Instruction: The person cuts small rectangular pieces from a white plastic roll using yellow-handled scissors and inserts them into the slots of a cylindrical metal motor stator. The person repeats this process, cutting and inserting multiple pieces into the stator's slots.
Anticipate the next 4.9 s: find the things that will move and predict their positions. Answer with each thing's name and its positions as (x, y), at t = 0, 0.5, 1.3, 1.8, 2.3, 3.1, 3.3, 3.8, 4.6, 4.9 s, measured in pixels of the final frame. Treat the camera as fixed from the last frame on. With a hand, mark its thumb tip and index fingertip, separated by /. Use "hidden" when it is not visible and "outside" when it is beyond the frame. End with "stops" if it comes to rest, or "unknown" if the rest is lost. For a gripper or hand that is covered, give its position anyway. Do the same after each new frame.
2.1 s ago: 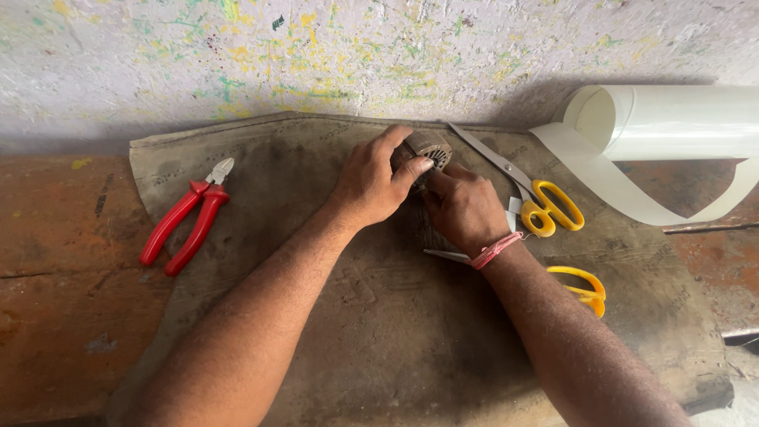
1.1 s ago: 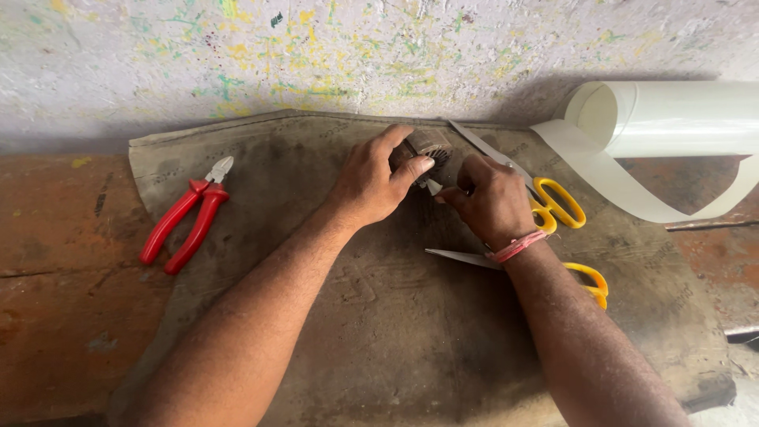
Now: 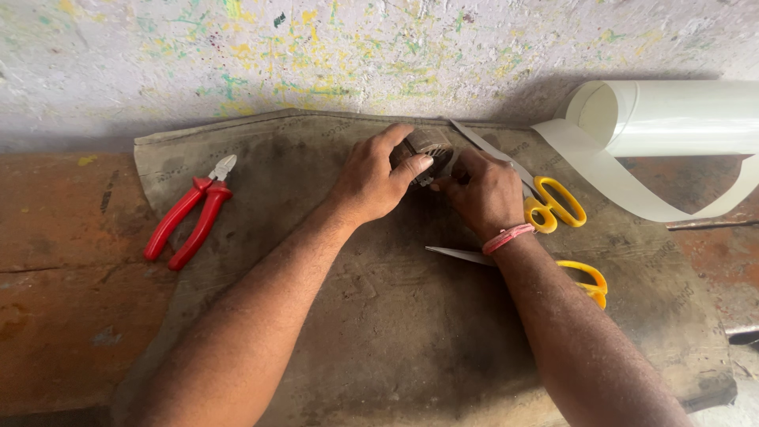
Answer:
left hand: (428, 160)/(409, 128) (428, 161)/(408, 128) (423, 150)/(417, 157) (427, 149)/(421, 153) (427, 154)/(400, 138) (429, 156)/(409, 149) (425, 158)/(406, 143) (426, 158)/(410, 159) (427, 157)/(416, 145) (424, 155)/(416, 140)
right hand: (433, 183)/(458, 173) (433, 181)/(454, 177) (434, 185)/(439, 180) (433, 181)/(440, 178) (437, 181)/(439, 173) (438, 182)/(445, 170) (454, 174)/(463, 158) (439, 187)/(451, 136) (433, 180)/(452, 150) (453, 168)/(465, 137)

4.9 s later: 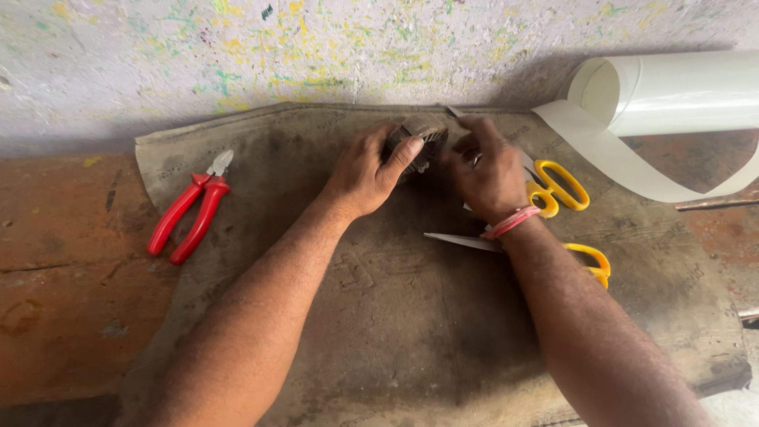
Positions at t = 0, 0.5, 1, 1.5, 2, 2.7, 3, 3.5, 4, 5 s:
folded white plastic piece: (421, 167) (420, 171) (410, 173) (400, 175) stops
rectangular white plastic piece: hidden hidden hidden hidden hidden (491, 191) (490, 196) (469, 210) (444, 226) (429, 226)
left hand: (416, 143)/(411, 129) (417, 144)/(410, 134) (421, 162)/(402, 122) (398, 158)/(386, 96) (395, 155)/(394, 116) (372, 121)/(365, 108) (376, 124)/(370, 111) (418, 158)/(419, 155) (442, 212)/(440, 195) (424, 211)/(430, 181)
right hand: (449, 156)/(460, 124) (431, 172)/(446, 135) (456, 152)/(462, 128) (455, 155)/(469, 127) (445, 162)/(454, 134) (485, 204)/(490, 183) (485, 205)/(491, 183) (488, 200)/(490, 188) (446, 209)/(455, 193) (435, 221)/(430, 204)

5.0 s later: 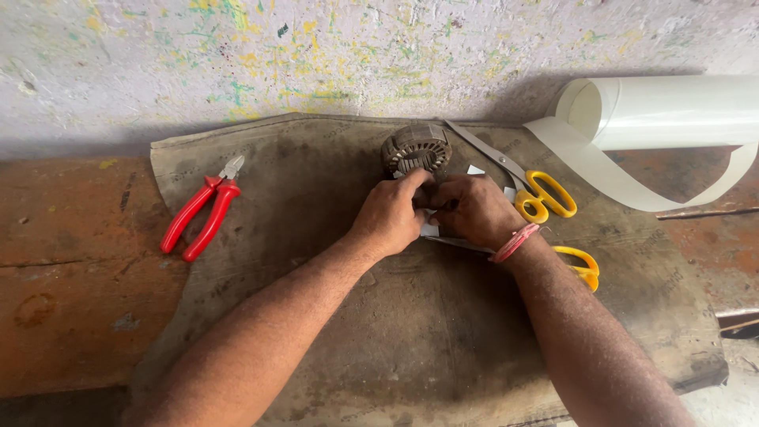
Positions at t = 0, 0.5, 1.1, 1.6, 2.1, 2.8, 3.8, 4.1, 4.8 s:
yellow-handled scissors: (561, 257) (561, 257) (561, 257) (561, 257) (561, 257) (584, 244) (539, 244) stops
rectangular white plastic piece: (429, 225) (430, 224) (430, 227) (429, 228) (430, 227) (433, 223) (442, 214) stops
left hand: (425, 212)/(430, 183) (420, 207)/(425, 187) (417, 215)/(425, 194) (419, 213)/(425, 197) (418, 217)/(422, 218) (434, 230)/(422, 195) (437, 218)/(431, 201) (439, 219)/(431, 204) (445, 221)/(430, 196)
right hand: (436, 221)/(431, 205) (433, 218)/(433, 207) (434, 220)/(431, 212) (435, 223)/(432, 214) (451, 229)/(439, 217) (497, 217)/(491, 206) (443, 211)/(451, 206) (447, 211)/(454, 207) (449, 209)/(461, 205)

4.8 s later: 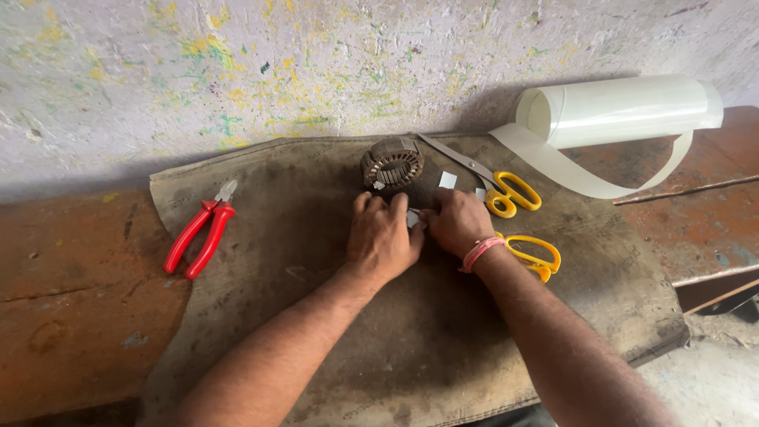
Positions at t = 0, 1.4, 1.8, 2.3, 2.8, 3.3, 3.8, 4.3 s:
yellow-handled scissors: (506, 242) (489, 232) (494, 241) (459, 230) stops
rectangular white plastic piece: (414, 219) (408, 217) (412, 216) (410, 216) (413, 218) (385, 173) stops
left hand: (419, 225)/(404, 204) (392, 228)/(404, 189) (390, 228)/(402, 201) (403, 218)/(409, 195) (404, 218)/(405, 211) (361, 177)/(358, 173) (359, 178)/(357, 176) (361, 183)/(359, 179)
right hand: (423, 214)/(434, 210) (429, 235)/(415, 218) (432, 248)/(420, 231) (417, 250)/(418, 241) (420, 226)/(418, 215) (394, 198)/(391, 185) (391, 199)/(386, 186) (399, 191)/(388, 169)

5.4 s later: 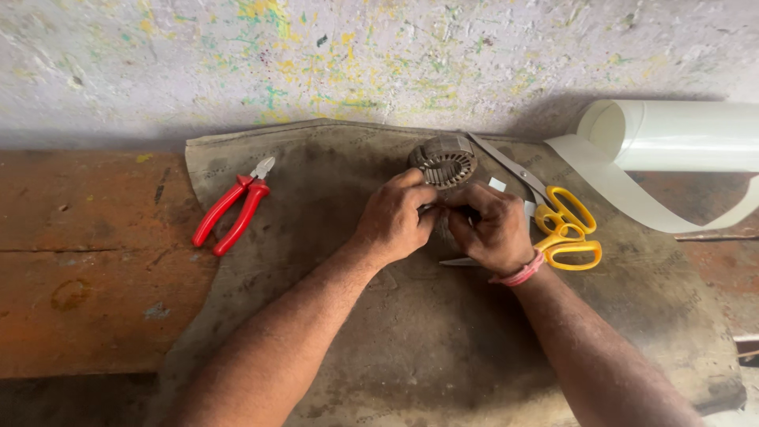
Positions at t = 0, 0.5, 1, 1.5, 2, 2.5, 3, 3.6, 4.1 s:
large yellow-handled scissors: (536, 185) (540, 187) (586, 149) (509, 216) (503, 209) (498, 208) stops
rectangular white plastic piece: (429, 208) (438, 208) (437, 205) (434, 189) (455, 118) (451, 115) stops
left hand: (440, 213)/(440, 200) (444, 217)/(444, 213) (442, 207)/(439, 212) (442, 193)/(443, 192) (469, 121)/(466, 133) (461, 119)/(461, 130) stops
right hand: (453, 216)/(450, 204) (552, 216)/(565, 187) (586, 203)/(614, 157) (520, 277)/(513, 220) (532, 272)/(506, 225) (523, 274)/(502, 225) (515, 274)/(504, 221) stops

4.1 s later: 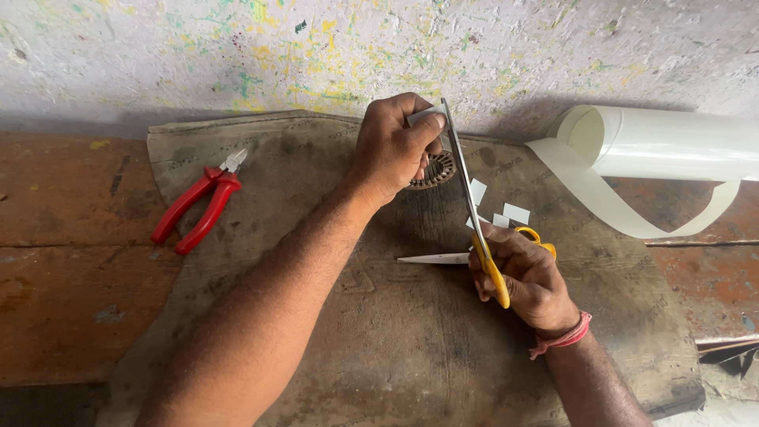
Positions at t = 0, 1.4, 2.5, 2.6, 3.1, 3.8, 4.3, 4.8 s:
large yellow-handled scissors: (473, 213) (536, 201) (560, 219) stops
yellow-handled scissors: (466, 257) (466, 257) (466, 257) (466, 257) (466, 257) (466, 257) (466, 257) (492, 275)
rectangular white plastic piece: (427, 116) (447, 142) (438, 248) stops
left hand: (440, 118)/(441, 128) (451, 146)/(456, 144) (427, 225)/(437, 206) (429, 227)/(435, 207) (418, 230)/(422, 228) (423, 233)/(427, 234) (419, 238)/(429, 239) (413, 248)/(421, 243)
right hand: (488, 280)/(481, 228) (535, 242)/(546, 215) (445, 238)/(439, 223) (444, 239)/(442, 227) (444, 239)/(445, 233) (447, 241)/(448, 236) (449, 245)/(448, 239) (466, 268)/(456, 246)

